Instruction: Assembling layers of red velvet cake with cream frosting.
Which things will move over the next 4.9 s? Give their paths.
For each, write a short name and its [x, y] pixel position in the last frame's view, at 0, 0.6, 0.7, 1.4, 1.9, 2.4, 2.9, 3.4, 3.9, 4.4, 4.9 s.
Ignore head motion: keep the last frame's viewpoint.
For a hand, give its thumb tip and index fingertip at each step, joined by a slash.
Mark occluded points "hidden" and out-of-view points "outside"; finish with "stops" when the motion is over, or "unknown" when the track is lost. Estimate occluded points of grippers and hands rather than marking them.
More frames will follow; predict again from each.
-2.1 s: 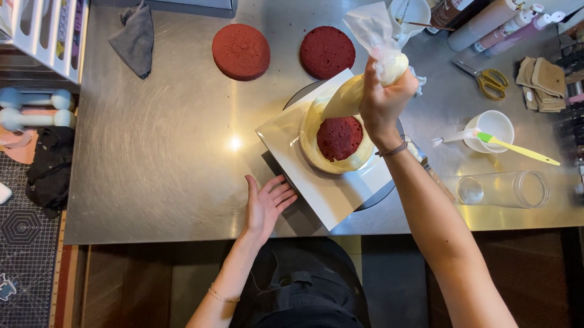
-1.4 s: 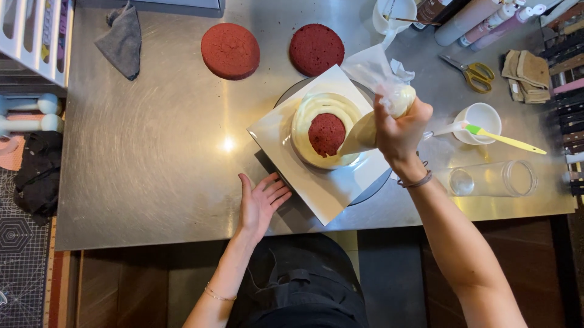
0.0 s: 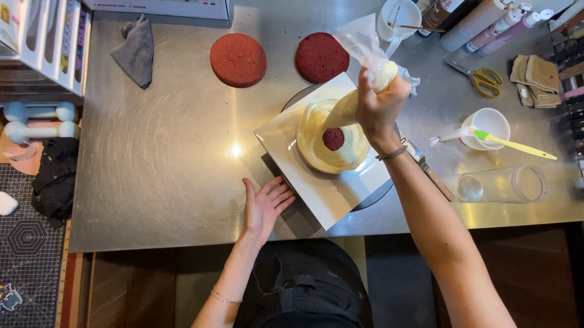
piping bag of cream frosting: [363, 91] [360, 98] [362, 94] [376, 101] [231, 158] [188, 167] [194, 161] stops
dark red velvet cake layer with cut top: [321, 57] [321, 57] [321, 57] [321, 57] [321, 57] [321, 57] [321, 57] [332, 38] [497, 37] [373, 115] [369, 123]
left hand: [244, 178]/[282, 178] [243, 176]/[282, 175] [243, 176]/[282, 175] [239, 172]/[279, 170] [248, 199]/[223, 146] [201, 157]/[173, 148] [191, 169]/[158, 167] [226, 138]/[205, 130] [375, 34]/[365, 9] [324, 103]/[312, 93] [326, 115]/[310, 106]
right hand: [364, 68]/[366, 72] [357, 80]/[361, 85] [360, 77]/[362, 79] [378, 82]/[380, 84] [307, 165]/[297, 140] [208, 245]/[214, 234] [356, 69]/[353, 75] [330, 37]/[337, 29] [429, 7]/outside [394, 112]/[385, 103] [383, 119]/[383, 107]

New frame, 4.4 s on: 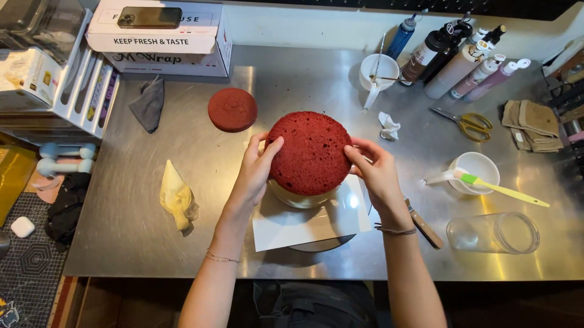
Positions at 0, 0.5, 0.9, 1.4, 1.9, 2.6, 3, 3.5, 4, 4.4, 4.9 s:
dark red velvet cake layer with cut top: [308, 153] [311, 160] [310, 164] [312, 162] [311, 165] [311, 166] [307, 167] [307, 171] [311, 166] [310, 168] [308, 176]
left hand: [280, 142]/[276, 133] [285, 153]/[274, 145] [285, 155]/[274, 148] [288, 155]/[275, 143] [289, 159]/[280, 151] [312, 179]/[306, 155] [306, 182]/[297, 151] [300, 187]/[303, 174] [284, 182]/[290, 174] [277, 166]/[271, 157] [300, 168]/[297, 160]
right hand: [348, 150]/[345, 142] [343, 156]/[347, 146] [339, 157]/[345, 147] [337, 156]/[343, 146] [333, 160]/[340, 149] [324, 172]/[326, 161] [319, 174]/[325, 159] [335, 177]/[331, 170] [303, 206]/[295, 198] [293, 203]/[284, 193] [311, 166]/[303, 150]

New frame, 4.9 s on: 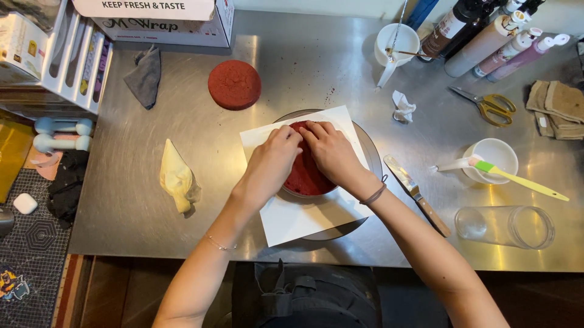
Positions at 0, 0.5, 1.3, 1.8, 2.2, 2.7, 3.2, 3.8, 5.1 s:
white plastic measuring cup of syrup: [491, 161] [491, 161] [486, 149] [451, 126] [315, 142] [260, 124] [227, 135] [233, 135] [259, 112]
yellow and green pastry brush: [517, 179] [517, 179] [519, 169] [518, 116] [379, 135] [345, 112] [346, 125] [367, 122] [362, 105]
left hand: [300, 150]/[296, 141] [310, 174]/[313, 146] [443, 205]/[424, 177] [462, 189]/[440, 172] [317, 192]/[294, 187] [265, 171]/[244, 177] [248, 173]/[233, 181] [251, 174]/[236, 182] [271, 158]/[254, 161]
right hand: [312, 148]/[303, 130] [353, 158]/[349, 142] [490, 167]/[502, 163] [477, 148]/[475, 123] [375, 115]/[373, 124] [347, 92]/[342, 104] [345, 113]/[341, 121] [373, 107]/[363, 118] [372, 85]/[358, 101]

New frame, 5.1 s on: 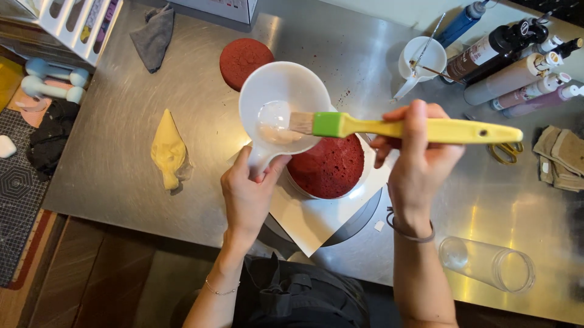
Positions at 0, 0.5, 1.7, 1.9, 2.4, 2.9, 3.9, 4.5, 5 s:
white plastic measuring cup of syrup: [285, 108] [244, 115] [278, 110] [284, 109] [320, 118] [318, 112] [246, 114] [251, 114] [253, 132]
yellow and green pastry brush: [401, 128] [363, 170] [401, 139] [404, 144] [451, 130] [412, 125] [400, 147] [395, 184] [394, 158]
left hand: [287, 159]/[267, 158] [257, 164]/[240, 169] [284, 160]/[260, 167] [288, 160]/[264, 168] [311, 168]/[287, 167] [309, 167]/[287, 167] [256, 164]/[234, 173] [255, 167]/[231, 174] [266, 182]/[248, 187]
right hand: [418, 111]/[396, 123] [371, 157]/[358, 163] [403, 123]/[389, 135] [406, 129]/[391, 140] [474, 102]/[445, 118] [409, 96]/[390, 117] [408, 130]/[391, 137] [400, 165]/[391, 176] [393, 141]/[387, 155]

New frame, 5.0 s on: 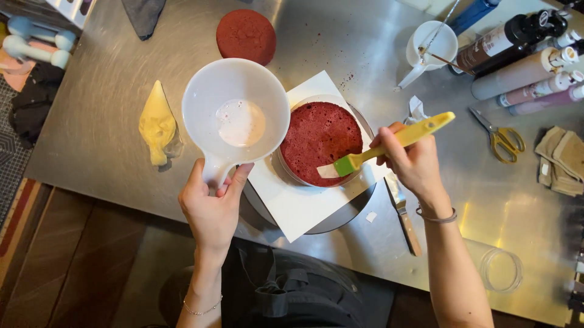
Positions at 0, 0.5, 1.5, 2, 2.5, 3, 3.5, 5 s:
piping bag of cream frosting: [158, 123] [158, 123] [158, 123] [158, 123] [158, 123] [158, 123] [158, 123] [201, 94]
white plastic measuring cup of syrup: [236, 111] [248, 135] [248, 81] [196, 75] [212, 97] [461, 217] [459, 176] [460, 164]
yellow and green pastry brush: [385, 147] [389, 138] [401, 154] [344, 157] [339, 193] [531, 256] [479, 206] [486, 189]
left hand: [248, 165]/[229, 169] [261, 183]/[245, 186] [242, 134]/[221, 133] [199, 129]/[183, 130] [213, 153]/[200, 146] [410, 247]/[395, 229] [337, 228]/[323, 210] outside/[104, 0]
right hand: [386, 129]/[379, 144] [382, 122]/[373, 134] [437, 154]/[407, 152] [371, 150]/[355, 151] [364, 184]/[348, 185] [508, 234]/[503, 217] [465, 186]/[461, 182] [77, 66]/[78, 113]

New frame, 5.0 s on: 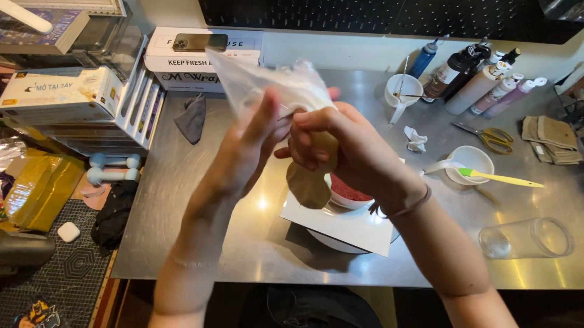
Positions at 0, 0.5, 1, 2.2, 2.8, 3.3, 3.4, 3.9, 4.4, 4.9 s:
piping bag of cream frosting: [301, 137] [357, 141] [437, 103] [373, 152] [374, 156] [389, 159] [391, 159] [397, 157] [393, 151] [383, 146]
dark red velvet cake layer with cut top: [350, 185] [350, 185] [350, 185] [350, 185] [343, 171] [359, 176] [363, 177] [369, 174] [364, 166] [356, 168]
square white cake board: [342, 210] [342, 210] [342, 210] [341, 190] [347, 191] [358, 190] [358, 190] [360, 189] [350, 190] [350, 194]
round grey cake turntable: [347, 209] [347, 209] [347, 209] [343, 181] [345, 179] [351, 179] [351, 180] [350, 184] stops
right hand: [309, 109]/[307, 131] [377, 95]/[348, 142] [414, 116]/[410, 85] [354, 124]/[348, 145] [359, 126]/[352, 144] [378, 128]/[372, 147] [382, 128]/[376, 145] [390, 125]/[386, 141] [388, 117]/[383, 133] [378, 112]/[377, 124]

